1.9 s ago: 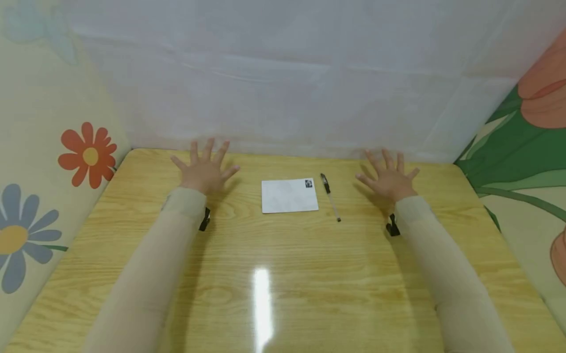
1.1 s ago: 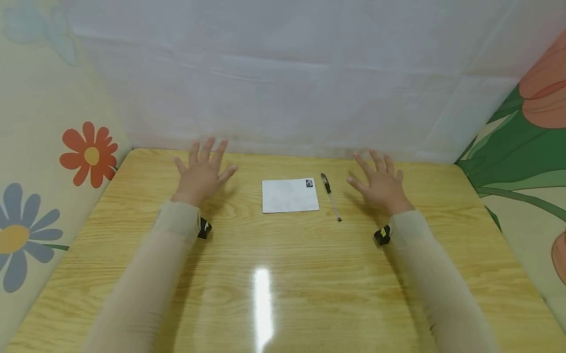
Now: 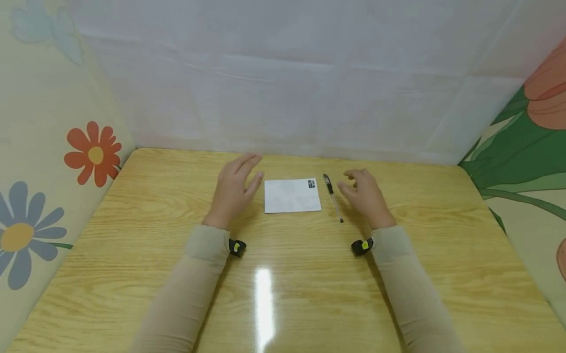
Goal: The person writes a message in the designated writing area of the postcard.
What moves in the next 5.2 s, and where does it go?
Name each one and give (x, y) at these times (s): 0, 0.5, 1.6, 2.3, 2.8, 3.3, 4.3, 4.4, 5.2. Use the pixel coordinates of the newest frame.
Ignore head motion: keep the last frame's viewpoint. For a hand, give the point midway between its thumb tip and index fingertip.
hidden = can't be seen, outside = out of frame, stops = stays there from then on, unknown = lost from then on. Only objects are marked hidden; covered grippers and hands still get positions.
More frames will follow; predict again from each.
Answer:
clear pen with black grip: (334, 200) (334, 200) (336, 199) (337, 198) (331, 197) (322, 195) (308, 200) (308, 200) (302, 189)
pen cap with black clip: (327, 180) (327, 180) (325, 182) (323, 180) (313, 179) (303, 179) (286, 190) (287, 190) (278, 184)
left hand: (245, 165) (253, 170) (262, 178) (262, 181) (261, 181) (265, 183) (264, 187) (264, 187) (255, 182)
right hand: (322, 178) (314, 189) (315, 197) (317, 195) (310, 194) (302, 195) (290, 200) (290, 200) (292, 191)

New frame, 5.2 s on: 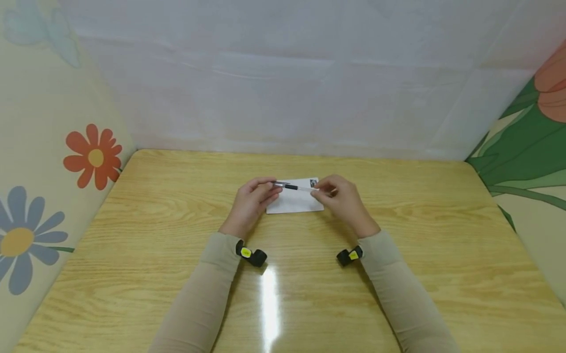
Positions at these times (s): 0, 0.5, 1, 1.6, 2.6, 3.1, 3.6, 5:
clear pen with black grip: (304, 189) (304, 185) (314, 184) (319, 188) (318, 190) (319, 190) (328, 188) (357, 180)
pen cap with black clip: (279, 184) (279, 183) (289, 184) (291, 187) (289, 190) (288, 192) (282, 188) (227, 169)
left hand: (257, 182) (256, 181) (266, 185) (270, 188) (268, 190) (267, 191) (253, 188) (205, 170)
right hand: (294, 191) (296, 185) (296, 182) (287, 187) (287, 190) (286, 191) (299, 185) (327, 174)

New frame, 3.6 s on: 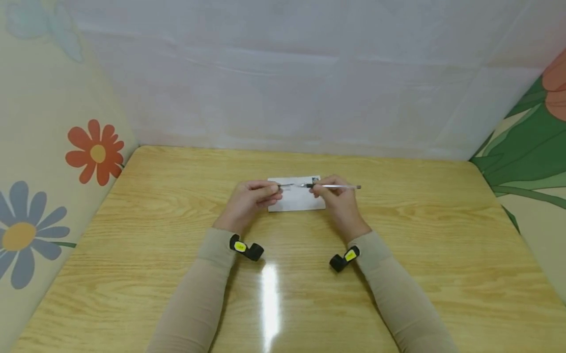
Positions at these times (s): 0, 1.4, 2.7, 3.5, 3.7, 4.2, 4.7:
clear pen with black grip: (330, 186) (359, 179) stops
pen cap with black clip: (284, 186) (229, 166) (214, 177) stops
left hand: (255, 186) (207, 167) (195, 175) (191, 178) (190, 177) (194, 173) (214, 170)
right hand: (301, 183) (330, 173) stops

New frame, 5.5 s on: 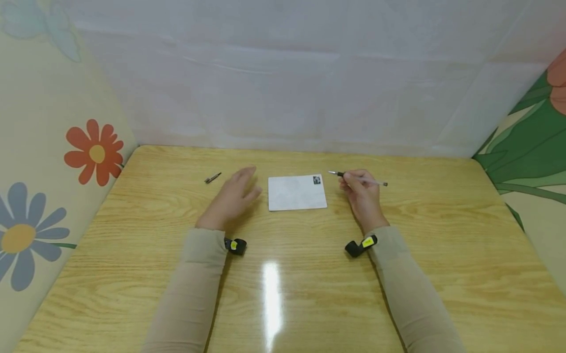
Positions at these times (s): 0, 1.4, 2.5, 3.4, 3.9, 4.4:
clear pen with black grip: (358, 178) (357, 179) (328, 173) (307, 165) (299, 164) (296, 168)
left hand: (241, 177) (254, 194) unknown
right hand: (328, 173) (326, 175) (293, 170) (274, 167) (266, 169) (266, 172)

